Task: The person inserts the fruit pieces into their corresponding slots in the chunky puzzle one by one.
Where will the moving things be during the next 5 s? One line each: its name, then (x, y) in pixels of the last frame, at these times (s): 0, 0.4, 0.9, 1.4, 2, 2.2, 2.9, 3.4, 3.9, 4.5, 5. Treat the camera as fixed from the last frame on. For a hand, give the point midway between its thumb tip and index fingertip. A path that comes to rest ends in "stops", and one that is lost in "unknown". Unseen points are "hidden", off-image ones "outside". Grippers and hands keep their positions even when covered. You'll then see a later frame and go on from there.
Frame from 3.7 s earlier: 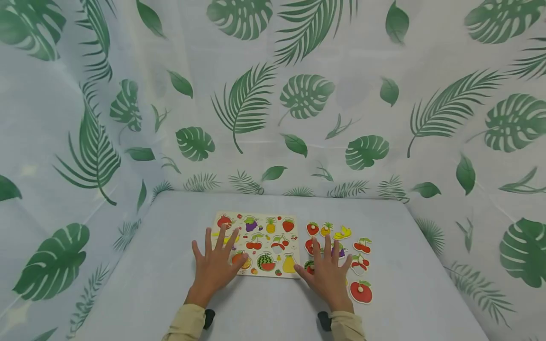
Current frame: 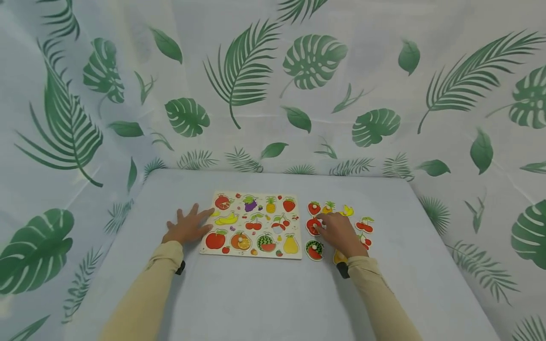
red pomegranate puzzle piece: (313, 226) (312, 226) (311, 226) (306, 221) (277, 209) (261, 205) (219, 201) stops
right hand: (325, 224) (321, 226) (321, 226) (317, 220) (287, 208) (271, 203) (232, 198) (229, 201) (229, 201) (229, 202) (241, 197)

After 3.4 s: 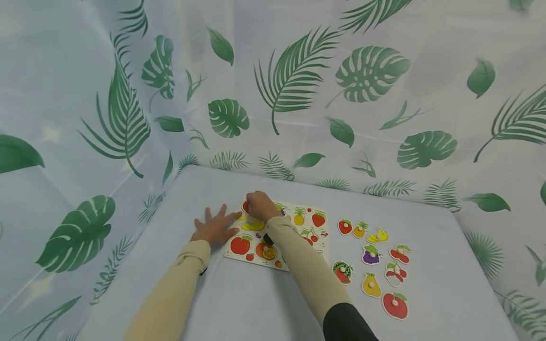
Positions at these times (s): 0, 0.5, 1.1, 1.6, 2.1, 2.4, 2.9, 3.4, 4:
right hand: (258, 206) (257, 206) (258, 207) (272, 204) (322, 205) (349, 208) (374, 227) (378, 251) (378, 254)

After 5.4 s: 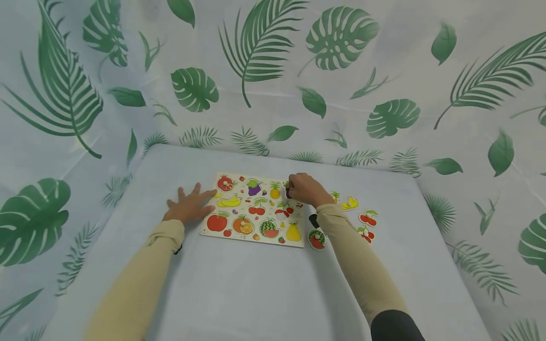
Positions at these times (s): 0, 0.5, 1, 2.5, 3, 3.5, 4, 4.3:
purple grape puzzle piece: (289, 190) (260, 182) (250, 177) (251, 187) stops
right hand: (300, 191) (273, 181) (262, 175) (260, 186) (260, 186) (266, 179) (307, 175) (331, 178)

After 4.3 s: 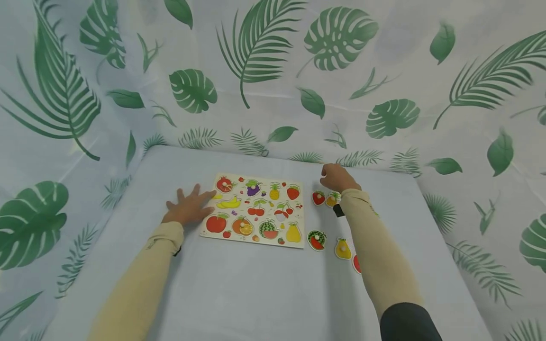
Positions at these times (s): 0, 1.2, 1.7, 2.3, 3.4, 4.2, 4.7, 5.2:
yellow pineapple puzzle piece: (333, 199) (332, 199) (331, 200) (331, 199) (309, 189) (275, 191) stops
right hand: (331, 178) (340, 200) (340, 199) (340, 197) (317, 186) (285, 186) (281, 190) (280, 190)

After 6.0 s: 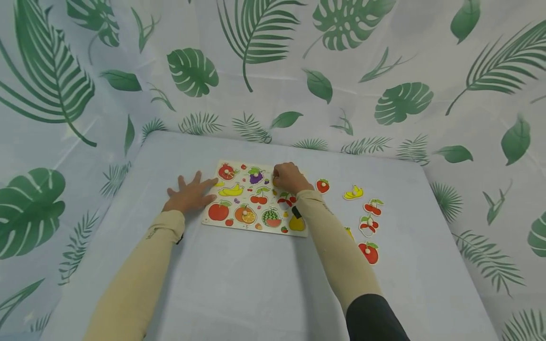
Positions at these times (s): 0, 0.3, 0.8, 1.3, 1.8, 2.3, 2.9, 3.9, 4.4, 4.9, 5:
red strawberry puzzle piece: (322, 186) (322, 186) (322, 186) (322, 186) (321, 186) (320, 185) (317, 180) (295, 180) stops
right hand: (283, 178) (286, 175) (309, 168) (328, 172) (330, 183) (329, 184) (326, 180) (306, 176) stops

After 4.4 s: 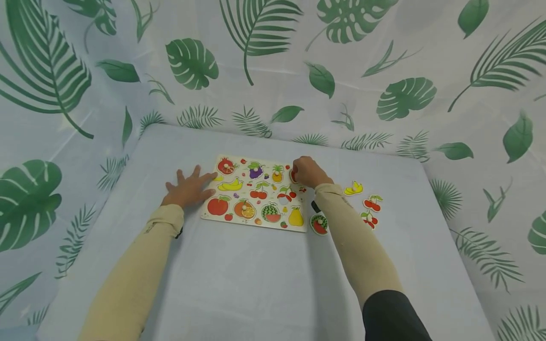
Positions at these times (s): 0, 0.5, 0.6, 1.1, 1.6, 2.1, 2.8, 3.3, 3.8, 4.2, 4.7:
yellow banana puzzle piece: (353, 189) (353, 189) (353, 189) (353, 189) (353, 189) (353, 189) (353, 190) (352, 191) (351, 191) (350, 190) (339, 182)
right hand: (305, 174) (305, 175) (305, 175) (303, 175) (305, 171) (320, 171) (350, 180) (358, 188) (361, 190) (361, 189) (348, 180)

